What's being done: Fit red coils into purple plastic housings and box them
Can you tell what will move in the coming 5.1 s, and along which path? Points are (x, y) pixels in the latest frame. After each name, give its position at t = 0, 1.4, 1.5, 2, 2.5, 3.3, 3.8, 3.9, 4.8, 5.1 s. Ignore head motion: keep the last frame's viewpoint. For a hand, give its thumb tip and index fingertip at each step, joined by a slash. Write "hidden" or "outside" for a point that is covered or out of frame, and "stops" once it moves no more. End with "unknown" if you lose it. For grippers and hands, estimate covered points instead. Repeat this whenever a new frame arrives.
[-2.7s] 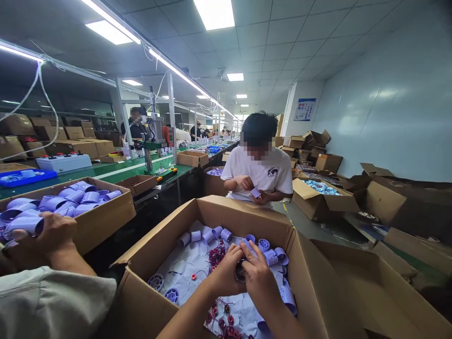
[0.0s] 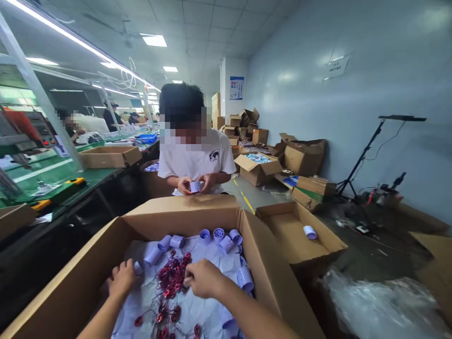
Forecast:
purple plastic housing: (135, 270) (181, 296) (176, 296) (175, 294) (172, 285) (158, 290) (168, 284) (170, 282) (179, 288) (187, 291)
red coil with wires: (187, 277) (200, 257) (205, 252) (206, 251) (209, 249) (189, 292) (187, 280) (189, 273) (194, 269) (201, 264)
left hand: (135, 276)/(135, 266) (189, 309)/(201, 265) (188, 306)/(198, 263) (188, 304)/(197, 259) (187, 293)/(192, 256) (180, 286)/(182, 260) (186, 284)/(188, 260) (187, 282)/(190, 258) (186, 292)/(195, 268) (185, 307)/(202, 279)
right hand: (188, 284)/(183, 285) (193, 258)/(194, 251) (200, 253)/(200, 246) (205, 247)/(202, 250) (210, 247)/(205, 243) (185, 295)/(182, 298) (180, 288)/(183, 279) (182, 281)/(185, 275) (194, 271)/(196, 273) (199, 277)/(189, 269)

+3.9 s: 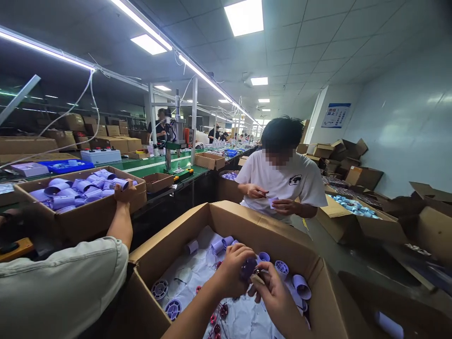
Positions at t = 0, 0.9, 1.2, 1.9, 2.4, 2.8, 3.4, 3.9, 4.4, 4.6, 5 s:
purple plastic housing: (248, 267) (254, 277) (258, 284) (265, 282) (449, 338) stops
purple plastic housing: hidden hidden hidden (240, 246) (240, 246) (237, 242) (245, 236) (249, 297) (241, 273) stops
red coil with wires: (257, 274) (259, 274) (267, 275) hidden hidden hidden hidden hidden hidden hidden hidden
left hand: (249, 282)/(257, 262) (250, 289)/(265, 273) (247, 300)/(268, 289) (247, 289)/(260, 267) (229, 262)/(234, 256) (244, 252)/(245, 245) (251, 224)/(240, 223) (253, 300)/(266, 278) (249, 267)/(256, 249) stops
right hand: (252, 275)/(251, 273) (259, 276)/(260, 280) (263, 287)/(255, 272) (257, 280)/(258, 268) (270, 268)/(268, 271) (232, 324)/(230, 306) unknown

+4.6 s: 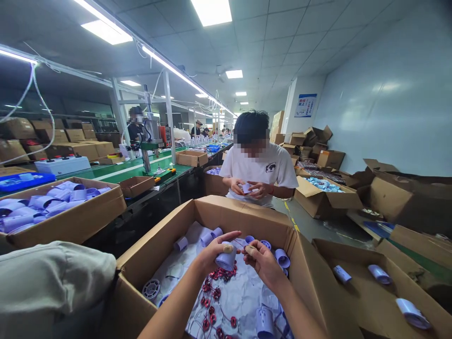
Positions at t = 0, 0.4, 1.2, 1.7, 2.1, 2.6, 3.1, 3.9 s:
purple plastic housing: (226, 257) (227, 257) (225, 241) (227, 244) (226, 245) (226, 248) (234, 255) (236, 263)
red coil with wires: (248, 250) (251, 248) (252, 257) (243, 264) (245, 266) (244, 265) (242, 254) (240, 260)
left hand: (233, 250)/(240, 234) (231, 251)/(240, 235) (229, 251)/(230, 232) (228, 259)/(236, 237) (225, 259)/(230, 238) (225, 262)/(232, 243) (233, 269)/(241, 248) (232, 275)/(242, 254)
right hand: (247, 247)/(248, 249) (252, 248)/(249, 243) (251, 259)/(249, 253) (237, 268)/(236, 266) (240, 269)/(238, 266) (242, 269)/(235, 267) (246, 261)/(238, 252) (245, 261)/(244, 259)

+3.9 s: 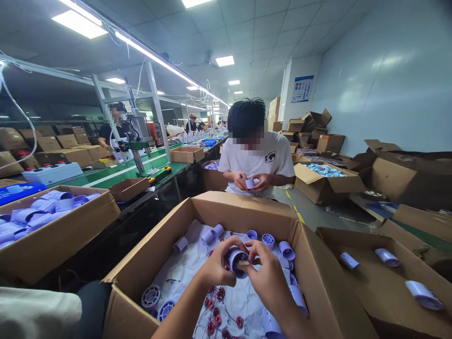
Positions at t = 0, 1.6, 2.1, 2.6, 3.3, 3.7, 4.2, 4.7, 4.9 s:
purple plastic housing: (238, 263) (349, 247) (421, 290) stops
purple plastic housing: (180, 245) hidden hidden (197, 232) (258, 255) (238, 260) (224, 249) (224, 255) (231, 249)
red coil with wires: hidden hidden hidden hidden (260, 234) (254, 252) (258, 245) (270, 239) (283, 233)
right hand: (247, 262)/(245, 261) (318, 225)/(303, 228) unknown

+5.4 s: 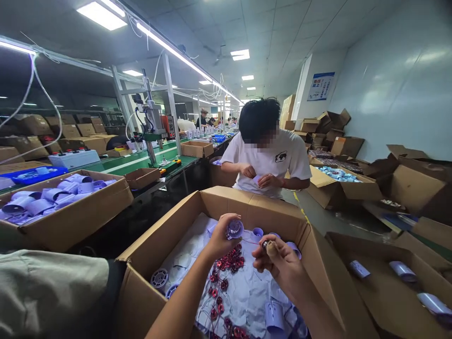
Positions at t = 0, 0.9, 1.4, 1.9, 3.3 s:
purple plastic housing: (234, 229) (240, 233) (249, 241) (256, 249) (245, 256)
red coil with wires: (268, 246) (262, 242) (255, 241) (253, 248) hidden
left hand: (238, 239)/(240, 221) (247, 236)/(242, 227) (250, 251)/(252, 232) (250, 259)/(258, 238) (241, 269)/(257, 249)
right hand: (269, 244)/(262, 245) (263, 239)/(256, 244) (255, 240)/(252, 236) (254, 248)/(248, 243) (250, 254)/(238, 253)

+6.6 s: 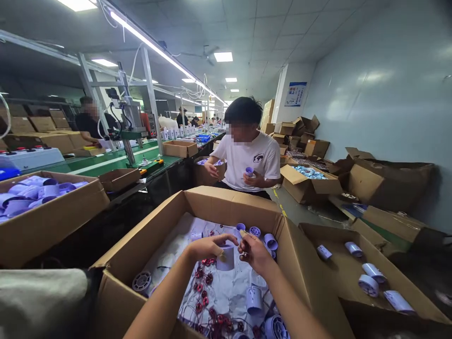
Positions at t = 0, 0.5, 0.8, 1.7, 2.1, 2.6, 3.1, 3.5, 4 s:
purple plastic housing: (225, 257) (226, 250) (226, 248) (221, 241) (228, 243) (221, 228) (224, 233) (219, 221) (221, 225)
red coil with wires: (242, 247) (243, 243) (242, 238) (248, 237) (244, 232) (242, 239) (246, 243) (260, 233) (261, 242)
left hand: (224, 262)/(237, 248) (225, 252)/(240, 236) (225, 249)/(237, 234) (216, 240)/(232, 227) (224, 242)/(239, 228) (217, 223)/(230, 216) (221, 226)/(234, 222) (226, 231)/(218, 208) (224, 224)/(222, 216)
right hand: (240, 232)/(243, 241) (235, 238)/(242, 244) (237, 234)/(244, 241) (246, 225)/(247, 233) (243, 225)/(240, 233) (239, 237)/(237, 236) (246, 241)/(242, 238) (261, 233)/(256, 226) (261, 243)/(254, 235)

